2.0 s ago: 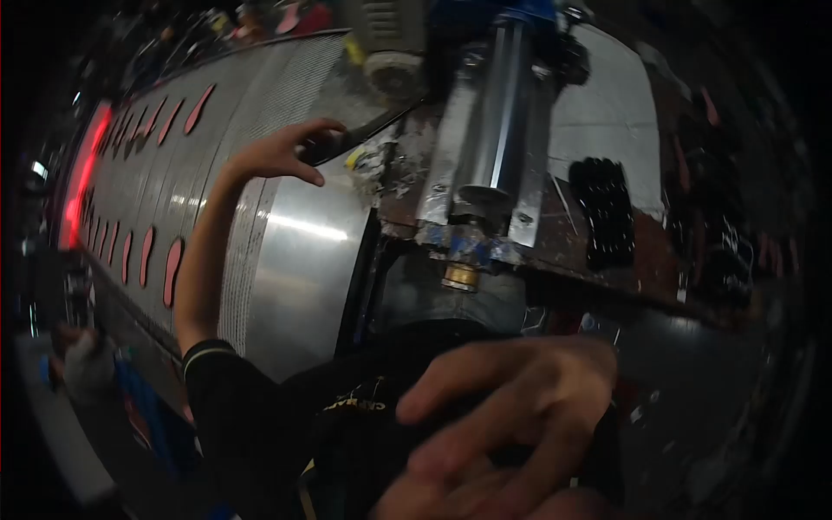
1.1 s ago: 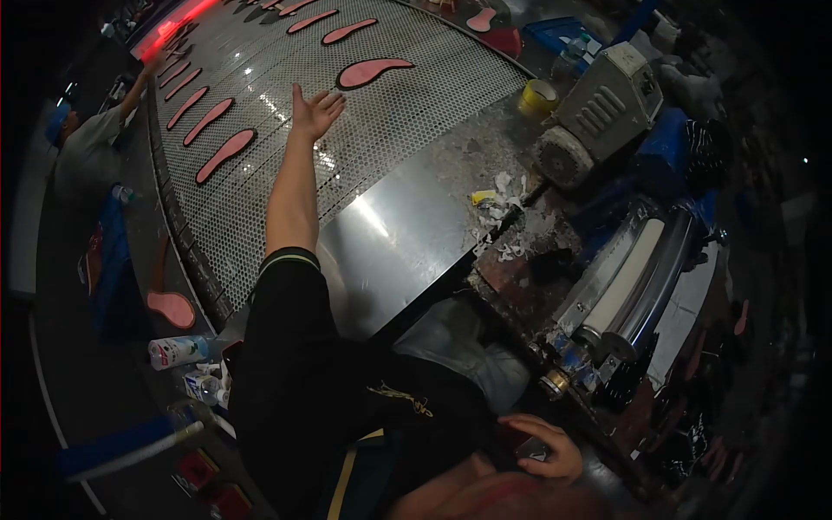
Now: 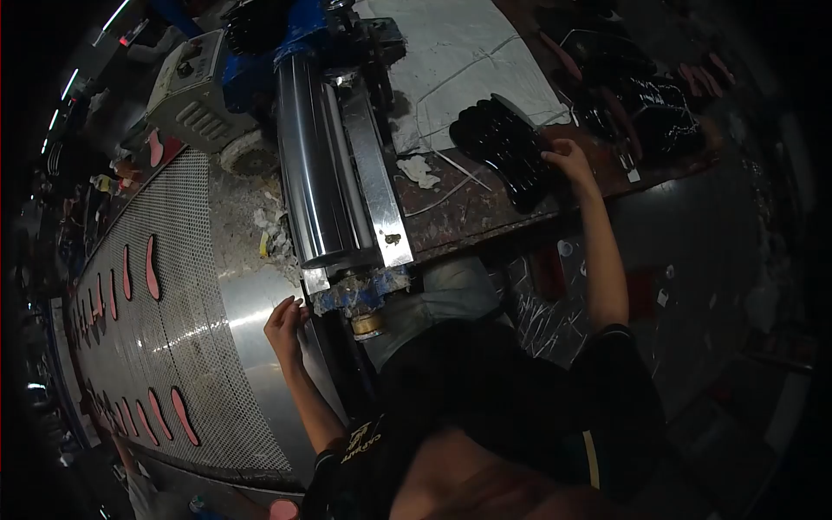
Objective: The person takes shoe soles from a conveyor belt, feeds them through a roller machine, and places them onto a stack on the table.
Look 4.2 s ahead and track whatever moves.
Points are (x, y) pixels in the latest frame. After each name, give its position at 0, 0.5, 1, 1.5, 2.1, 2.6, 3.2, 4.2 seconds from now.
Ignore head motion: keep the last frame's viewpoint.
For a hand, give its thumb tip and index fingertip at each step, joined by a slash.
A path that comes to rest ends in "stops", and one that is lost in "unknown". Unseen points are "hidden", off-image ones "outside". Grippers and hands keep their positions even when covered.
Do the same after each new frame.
pink and black shoe sole: (523, 133) (411, 145) (297, 183) (245, 282) (199, 411) stops
pink and black shoe sole: hidden hidden hidden outside outside (427, 107) (258, 174) (157, 269)
left hand: (292, 306)/(290, 297) (260, 262)/(246, 223) (278, 241)/(250, 170) (250, 316)/(244, 282) (224, 414)/(227, 402) (243, 245)/(221, 194) (204, 244)/(201, 176) (175, 336)/(186, 320)
right hand: (542, 154)/(552, 146) (496, 166)/(483, 125) (251, 14)/outside (199, 22)/outside outside (473, 98)/(430, 78) (496, 227)/(488, 208) (500, 253)/(494, 245)

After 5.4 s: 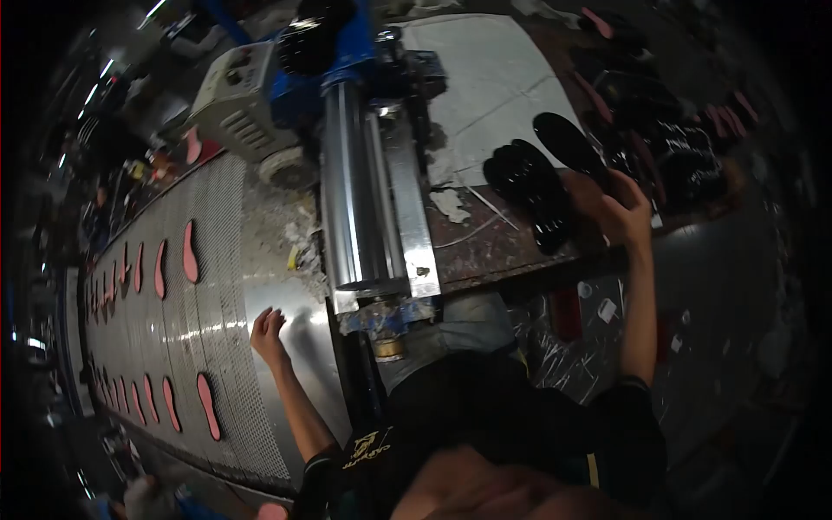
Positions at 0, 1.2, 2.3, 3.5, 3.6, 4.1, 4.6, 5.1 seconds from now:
pink and black shoe sole: (581, 155) (262, 279) (227, 404) stops
pink and black shoe sole: hidden hidden hidden (496, 147) (478, 144) (303, 193) (290, 301) (217, 274)
left hand: (273, 314)/(269, 308) (276, 297)/(272, 260) (279, 342)/(277, 338) (287, 296)/(282, 282) (287, 254)/(275, 221) (269, 257)/(273, 183) (243, 345)/(269, 330) (183, 331)/(201, 309)
right hand: (604, 200)/(609, 171) (489, 309)/(476, 290) (356, 111)/(330, 82) (564, 120)/(550, 112) (531, 117)/(514, 108) (513, 286)/(501, 271) (485, 306)/(477, 291) (496, 325)/(487, 310)

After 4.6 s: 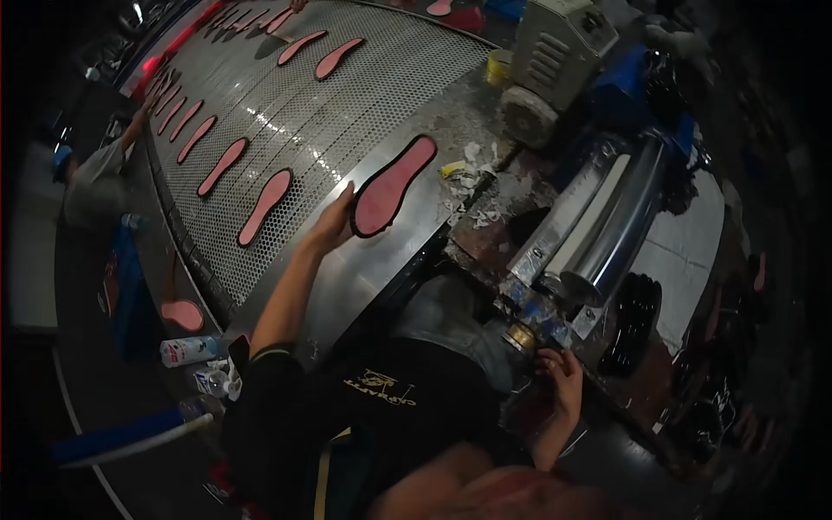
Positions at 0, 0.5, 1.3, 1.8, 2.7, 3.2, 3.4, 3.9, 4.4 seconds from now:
pink and black shoe sole: (394, 186) (356, 104) (340, 77) stops
pink and black shoe sole: hidden hidden (699, 344) (689, 341) (666, 326) (678, 333) (667, 337) (666, 293) (596, 206)
left hand: (352, 182)/(382, 195) (297, 111)/(331, 114) (437, 284)/(433, 286) (467, 350)/(472, 349) (413, 263)/(413, 261) (412, 265)/(413, 261) (412, 263)/(413, 259) (514, 197)/(536, 169) (541, 212)/(574, 156)
right hand: (547, 363)/(550, 346) (543, 384)/(546, 366) (683, 355)/(699, 356) (677, 357)/(688, 335) (652, 345)/(661, 346) (659, 351)/(671, 345) (655, 361)/(665, 357) (666, 340)/(680, 321) (614, 361)/(619, 347)

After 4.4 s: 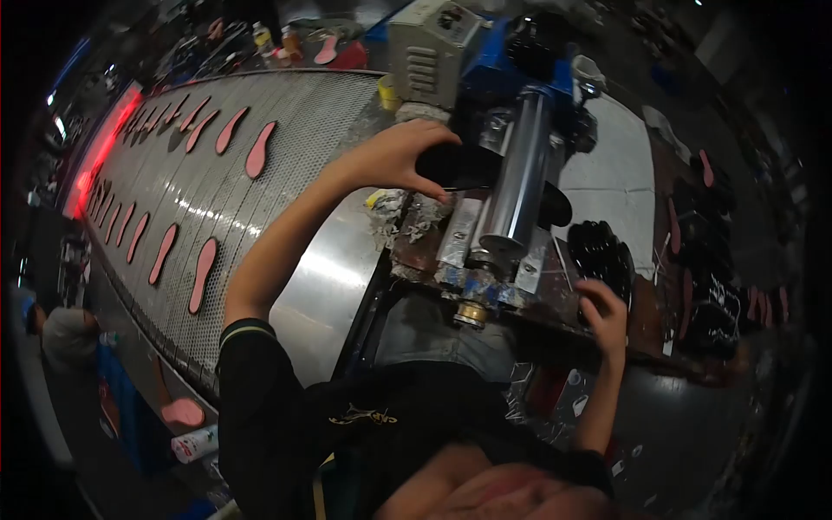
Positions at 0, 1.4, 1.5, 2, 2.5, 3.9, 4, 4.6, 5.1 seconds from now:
pink and black shoe sole: (478, 170) (229, 282) stops
pink and black shoe sole: hidden hidden hidden (573, 49) (598, 212) (310, 202) (296, 172) (282, 152) (282, 152)
left hand: (446, 199)/(458, 140) (214, 275)/(214, 271) (223, 262)/(225, 265) (244, 280)/(240, 277) (358, 198)/(362, 182) (267, 224)/(293, 215) (249, 197)/(281, 185) (298, 237)/(306, 250) (318, 240)/(313, 255)
right hand: (581, 303)/(581, 288) (665, 241)/(651, 212) (599, 94)/(602, 75) (563, 37)/(583, 44) (638, 248)/(630, 210) (506, 357)/(503, 350) (505, 360)/(500, 353) (482, 356)/(493, 377) (482, 354)/(495, 375)

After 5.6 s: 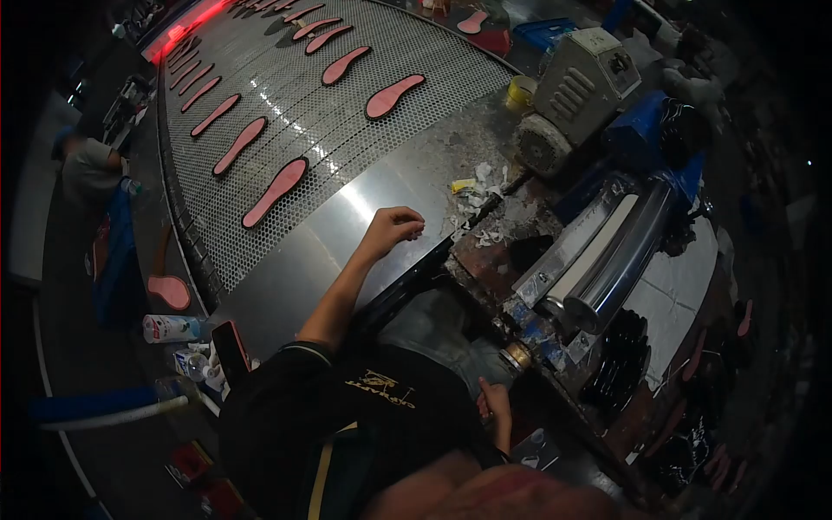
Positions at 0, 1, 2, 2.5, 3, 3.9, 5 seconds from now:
pink and black shoe sole: hidden hidden (652, 394) (670, 394) (697, 370) (498, 219) (328, 242)
left hand: (419, 225)/(421, 224) (455, 361)/(474, 350) (454, 352)/(459, 349) (446, 310)/(450, 307) (542, 224)/(572, 207) (454, 233)/(473, 215) (285, 168)/(285, 172)
right hand: (480, 378)/(480, 404) (456, 363)/(462, 360) (619, 407)/(632, 406) (636, 423)/(644, 418) (643, 366)/(660, 345) (517, 388)/(519, 380) (715, 333)/(711, 319)

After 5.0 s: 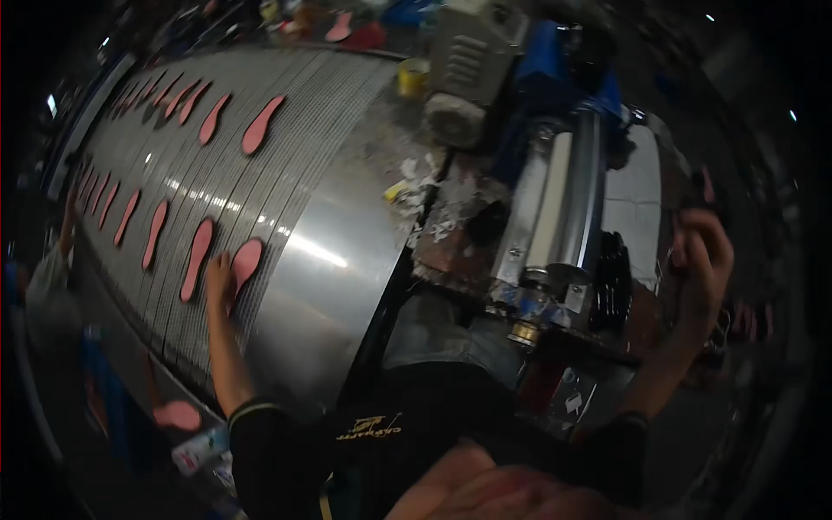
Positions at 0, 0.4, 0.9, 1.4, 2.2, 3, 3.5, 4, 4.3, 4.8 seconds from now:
pink and black shoe sole: hidden (584, 50) (646, 88) (624, 224) (471, 149) (293, 158) stops
left hand: (226, 252)/(228, 256) (240, 262)/(246, 263) (278, 248)/(276, 242) (470, 162)/(476, 134) (403, 166)/(446, 112) (262, 189)/(274, 195) (316, 227)/(312, 237) (318, 229)/(314, 237) (320, 233)/(317, 238) (328, 239)/(323, 242)
right hand: (692, 233)/(683, 222) (568, 44)/(596, 47) (675, 91)/(670, 87) (668, 259)/(671, 235) (549, 342)/(550, 326) (511, 361)/(509, 351) (487, 351)/(499, 371) (504, 357)/(498, 373) (489, 354)/(498, 377) (492, 350)/(498, 374)

